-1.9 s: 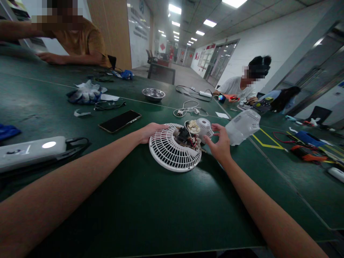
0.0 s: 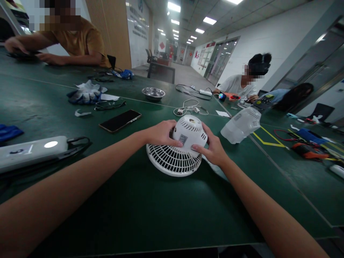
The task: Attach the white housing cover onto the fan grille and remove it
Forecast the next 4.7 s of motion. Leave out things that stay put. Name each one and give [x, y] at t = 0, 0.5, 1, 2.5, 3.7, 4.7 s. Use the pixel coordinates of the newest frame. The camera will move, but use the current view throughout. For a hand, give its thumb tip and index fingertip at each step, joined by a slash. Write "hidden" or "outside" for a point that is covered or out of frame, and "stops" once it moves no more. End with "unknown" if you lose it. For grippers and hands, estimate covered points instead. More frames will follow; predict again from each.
white round fan grille with motor: [174, 153] [174, 153] [181, 151] [181, 140] [187, 135] [180, 131]
white vented housing cover: [190, 134] [190, 133] [190, 132] [199, 128] [220, 122] [218, 131]
left hand: [180, 145]/[184, 132] [181, 144]/[185, 129] [183, 150]/[190, 112] [166, 117]/[170, 117] [170, 118]/[168, 123] [165, 118]/[163, 125]
right hand: [191, 146]/[196, 121] [189, 147]/[198, 119] [193, 150]/[197, 122] [194, 142]/[210, 118] [214, 130]/[226, 124] [231, 133]/[246, 130]

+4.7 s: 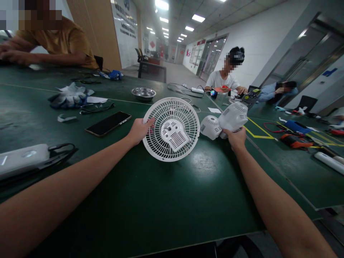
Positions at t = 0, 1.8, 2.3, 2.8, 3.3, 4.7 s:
white vented housing cover: hidden hidden [246, 107] [247, 109] [246, 108] [215, 112]

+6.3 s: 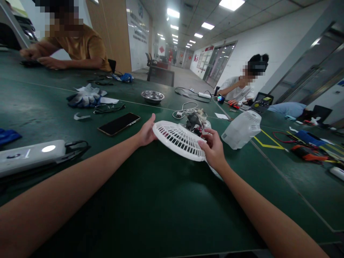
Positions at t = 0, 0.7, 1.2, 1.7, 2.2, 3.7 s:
white round fan grille with motor: [181, 140] [174, 146] [174, 146] [174, 149] [173, 153] [180, 158]
white vented housing cover: hidden [204, 130] [206, 129] [191, 128] [188, 136] [191, 137]
left hand: [158, 114]/[168, 127] [167, 127]/[169, 128] [166, 126]/[166, 125] [177, 125]/[181, 124] [179, 148]/[180, 135] [184, 159]/[188, 116]
right hand: [198, 141]/[203, 132] [203, 139]/[211, 125] [216, 129]/[211, 131] [194, 143]/[204, 123] [192, 151]/[198, 127] [194, 156]/[200, 125]

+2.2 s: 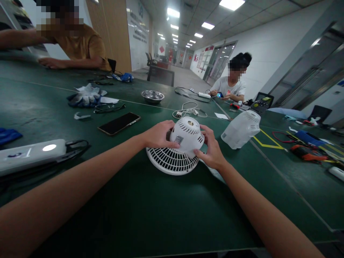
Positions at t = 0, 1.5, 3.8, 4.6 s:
white round fan grille with motor: [173, 153] [180, 157] [186, 132] [179, 128]
white vented housing cover: [188, 135] [190, 137] [223, 126] [218, 134]
left hand: [179, 147]/[180, 134] [184, 158]/[188, 115] [173, 128]/[169, 129] [167, 128]/[164, 126]
right hand: [192, 150]/[198, 126] [193, 155]/[199, 124] [218, 135]/[228, 123] [232, 135]/[249, 131]

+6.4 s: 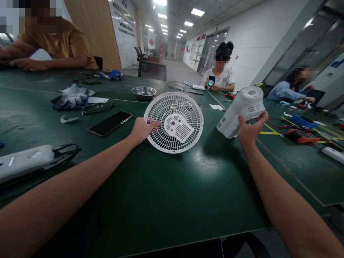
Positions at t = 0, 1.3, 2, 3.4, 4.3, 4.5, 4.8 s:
white round fan grille with motor: [174, 123] [172, 121] [167, 138] [162, 149] stops
white vented housing cover: [250, 104] hidden [199, 120] [182, 125] [181, 130] stops
left hand: [160, 123]/[159, 122] [161, 119]/[159, 123] [156, 118]/[161, 123] [174, 130]/[175, 117] [173, 141]/[178, 123] [173, 141]/[177, 124] [172, 138]/[176, 122]
right hand: [240, 116]/[261, 108] [194, 127]/[180, 130] [186, 142]/[191, 124] [187, 138]/[193, 116] [182, 144]/[188, 114] [182, 144]/[189, 114] [180, 148]/[190, 113]

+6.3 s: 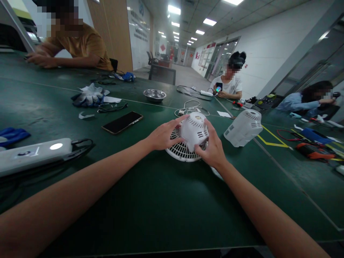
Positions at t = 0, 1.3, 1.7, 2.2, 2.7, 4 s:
white round fan grille with motor: [183, 146] [191, 131] [183, 127] stops
white vented housing cover: [195, 130] [223, 122] [219, 131] [220, 132] [220, 132] hidden
stack of white housing covers: [243, 128] [243, 128] [243, 128] [248, 126] [263, 114] [249, 125]
left hand: [185, 141]/[186, 116] [175, 125]/[172, 127] [169, 124]/[166, 124] stops
right hand: [193, 144]/[203, 118] [217, 132]/[227, 119] [219, 136]/[226, 126] [234, 134]/[250, 131] [241, 123]/[259, 123] [250, 126]/[265, 122]

